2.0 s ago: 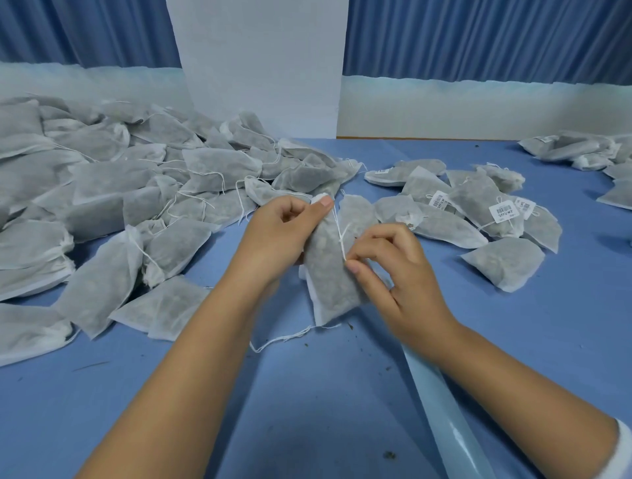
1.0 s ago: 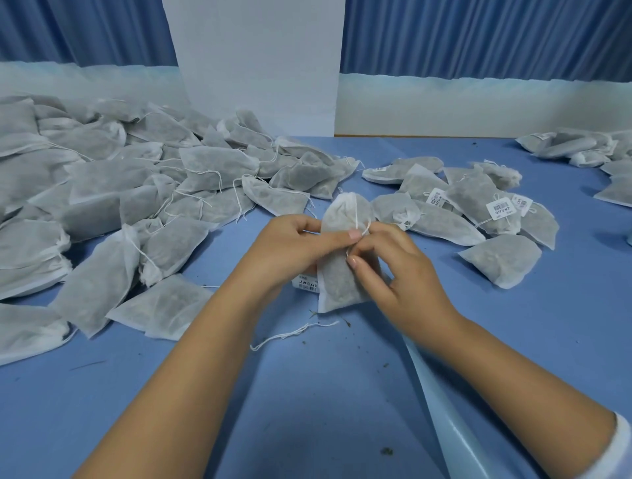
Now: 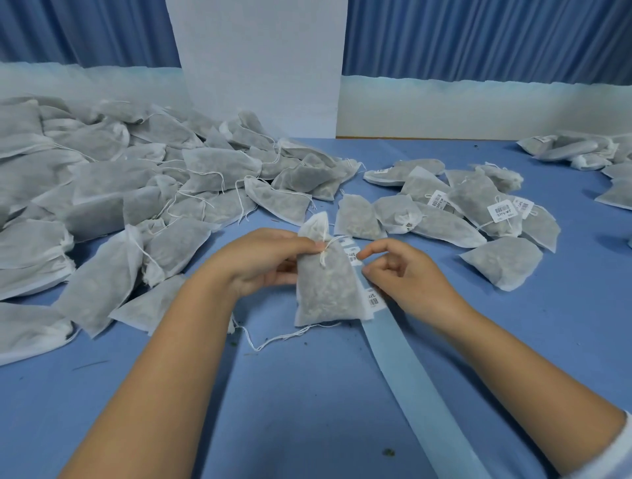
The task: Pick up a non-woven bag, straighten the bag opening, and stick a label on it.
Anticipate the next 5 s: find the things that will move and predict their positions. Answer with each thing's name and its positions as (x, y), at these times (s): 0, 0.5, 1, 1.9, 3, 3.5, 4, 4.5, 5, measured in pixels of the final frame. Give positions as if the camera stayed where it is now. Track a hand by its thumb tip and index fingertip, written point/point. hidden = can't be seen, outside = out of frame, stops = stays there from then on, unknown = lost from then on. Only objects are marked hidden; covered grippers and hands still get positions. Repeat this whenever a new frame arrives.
filled non-woven drawstring bag: (329, 277) (324, 274) (341, 289) (335, 279) (335, 303) (350, 311) (345, 301) (347, 284) (350, 292)
blue barcode label roll strip: (400, 363) (406, 361) (405, 364) (401, 361) (404, 354) (417, 355) stops
white barcode label: (373, 299) (373, 299) hidden hidden (382, 222) (387, 196) (384, 194) (354, 262) (356, 258)
left hand: (324, 249)/(326, 253) (320, 242)/(322, 243) (348, 265)/(351, 265) (333, 249)/(348, 253) (339, 271)/(342, 263) (366, 298)/(362, 278) (347, 291)/(345, 283) (358, 276)/(340, 269) (354, 281)/(355, 267)
right hand: (365, 269)/(358, 260) (370, 264)/(359, 259) (361, 270)/(354, 241) (362, 266)/(358, 243) (380, 237)/(382, 207) (364, 250)/(388, 201) (378, 235)/(387, 205) (360, 255)/(363, 258) (360, 257)/(366, 255)

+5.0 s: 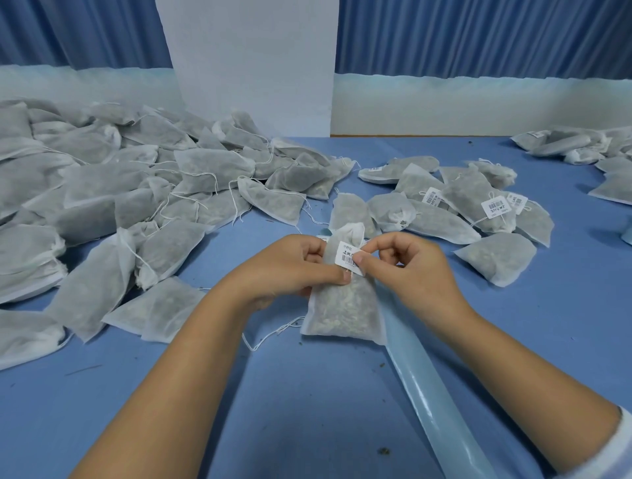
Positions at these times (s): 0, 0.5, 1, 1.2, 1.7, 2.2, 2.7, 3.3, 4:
filled non-woven drawstring bag: (345, 291) (356, 277) (356, 278) (354, 276) (370, 219) (389, 217) (398, 199) (402, 188) (402, 188)
filled non-woven drawstring bag: (274, 201) (274, 201) (274, 201) (274, 201) (274, 201) (274, 201) (274, 201) (274, 201) (267, 219)
white barcode label: (350, 257) (351, 247) (358, 245) (354, 246) (357, 194) (385, 203) (398, 186) stops
left hand: (348, 279)/(349, 266) (345, 233)/(356, 248) (353, 232)/(361, 247) (347, 231)/(352, 250) (312, 204)/(332, 230) (311, 234)/(319, 235) (282, 231)/(288, 235) (286, 210)/(287, 209) (246, 219)/(245, 206)
right hand: (354, 255)/(360, 254) (357, 242)/(362, 231) (363, 240)/(362, 244) (361, 245)/(363, 239) (385, 224)/(391, 220) (380, 240)/(390, 219) (392, 223)/(400, 203) (376, 232)/(367, 223) (375, 230)/(364, 223)

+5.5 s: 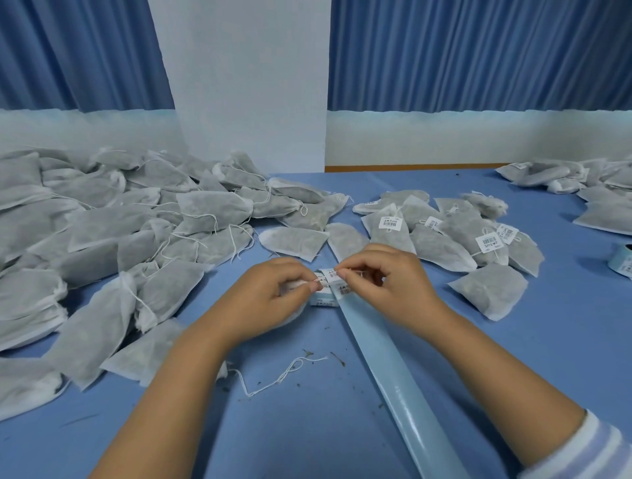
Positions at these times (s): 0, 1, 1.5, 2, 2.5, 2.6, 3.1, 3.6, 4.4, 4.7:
filled non-woven drawstring bag: (291, 304) (291, 331) (290, 327) (291, 328) (293, 328) (291, 328) (284, 330) (288, 331) (285, 328) (288, 338)
left hand: (313, 283)/(320, 290) (327, 284)/(337, 299) (322, 275)/(330, 290) (324, 275)/(331, 289) (322, 274)/(324, 285) (321, 274)/(320, 287) (323, 279)/(326, 284) (323, 277)/(336, 289) (318, 271)/(329, 281) (325, 292)/(345, 291)
right hand: (341, 272)/(335, 271) (330, 276)/(322, 266) (328, 283)/(324, 281) (330, 288)/(329, 292) (325, 286)/(345, 278) (330, 284)/(337, 274) (328, 285)/(327, 294) (334, 285)/(332, 282) (332, 278)/(329, 277) (334, 271)/(330, 274)

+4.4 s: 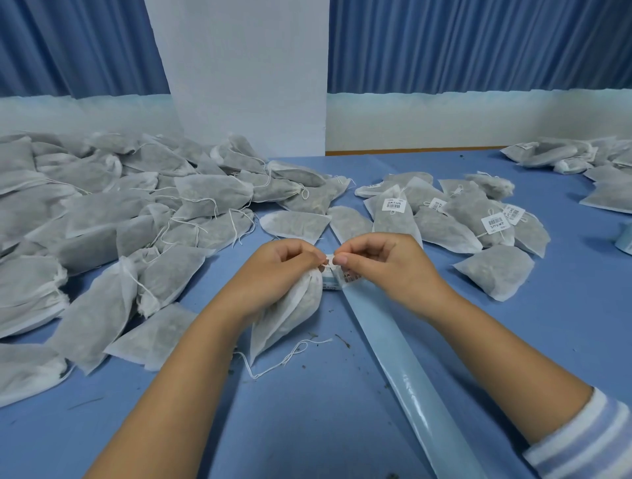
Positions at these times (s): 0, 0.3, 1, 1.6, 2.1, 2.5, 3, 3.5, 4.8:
filled non-woven drawstring bag: (289, 310) (293, 321) (292, 320) (295, 318) (293, 321) (307, 289) (312, 273) (319, 266) (299, 274)
blue barcode label roll strip: (399, 364) (399, 364) (399, 364) (399, 364) (399, 364) (399, 364) (399, 364) (399, 364) (378, 367)
left hand: (321, 253)/(333, 263) (329, 274)/(349, 273) (329, 262)/(336, 276) (318, 250)/(317, 262) (321, 264)/(321, 296) (306, 239)/(301, 251) (297, 221)/(289, 248) (327, 238)/(330, 250) (310, 247)/(323, 254)
right hand: (336, 260)/(333, 258) (338, 253)/(334, 255) (353, 234)/(348, 237) (352, 235)/(350, 244) (369, 224)/(364, 231) (342, 242)/(340, 244) (316, 273)/(314, 277) (327, 264)/(326, 264) (346, 275)/(341, 261)

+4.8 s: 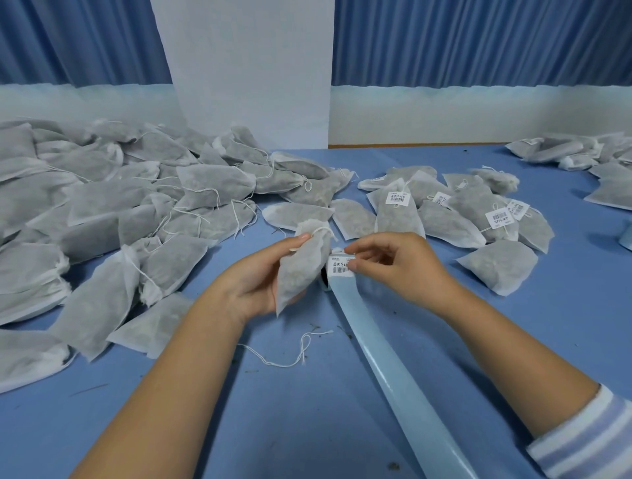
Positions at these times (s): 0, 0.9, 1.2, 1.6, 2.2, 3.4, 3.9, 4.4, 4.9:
filled non-woven drawstring bag: (302, 265) (302, 264) (300, 263) (331, 293) (337, 283) (339, 279) (343, 267) (347, 266) (332, 244)
white barcode label: (341, 267) (337, 264) (353, 245) (354, 195) (363, 203) (341, 248) (340, 240) (345, 242) (325, 223)
left hand: (314, 238)/(326, 246) (314, 240)/(326, 245) (309, 239)/(320, 242) (350, 270)/(341, 275) (346, 276)/(343, 277) (351, 252)/(348, 263) (327, 232)/(346, 243) (333, 231)/(351, 244) (308, 215)/(326, 233)
right hand: (349, 267)/(345, 253) (350, 262)/(344, 256) (361, 243)/(363, 242) (348, 242)/(355, 201) (361, 222)/(364, 202) (341, 248)/(347, 244) (345, 237)/(342, 243) (349, 235)/(340, 236) (338, 250)/(349, 210)

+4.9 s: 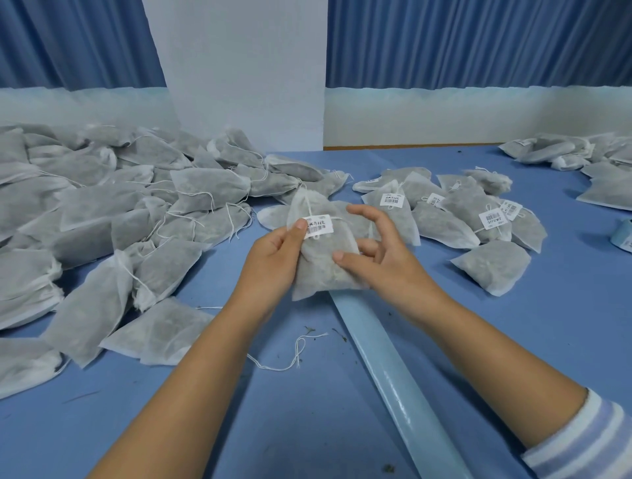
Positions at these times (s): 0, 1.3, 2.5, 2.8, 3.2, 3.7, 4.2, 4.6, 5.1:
filled non-woven drawstring bag: (324, 247) (396, 204) (397, 211) stops
filled non-woven drawstring bag: (275, 217) (275, 217) (287, 237) (289, 269) (304, 299) (306, 311) (288, 304) (298, 302) (275, 329)
white barcode label: (318, 226) (391, 204) (397, 203) stops
left hand: (302, 218)/(320, 236) (283, 248)/(292, 248) (265, 203)/(281, 221) (278, 229)/(288, 227) (313, 273)/(320, 279) (332, 250)/(337, 290) (317, 257)/(322, 261) (323, 242)/(337, 241) (331, 269)/(336, 282)
right hand: (332, 252)/(343, 212) (374, 230)/(362, 217) (313, 267)/(307, 240) (324, 257)/(315, 254) (336, 251)/(321, 223) (327, 255)/(322, 258) (332, 250)/(334, 255) (334, 248)/(322, 250) (336, 248)/(332, 249)

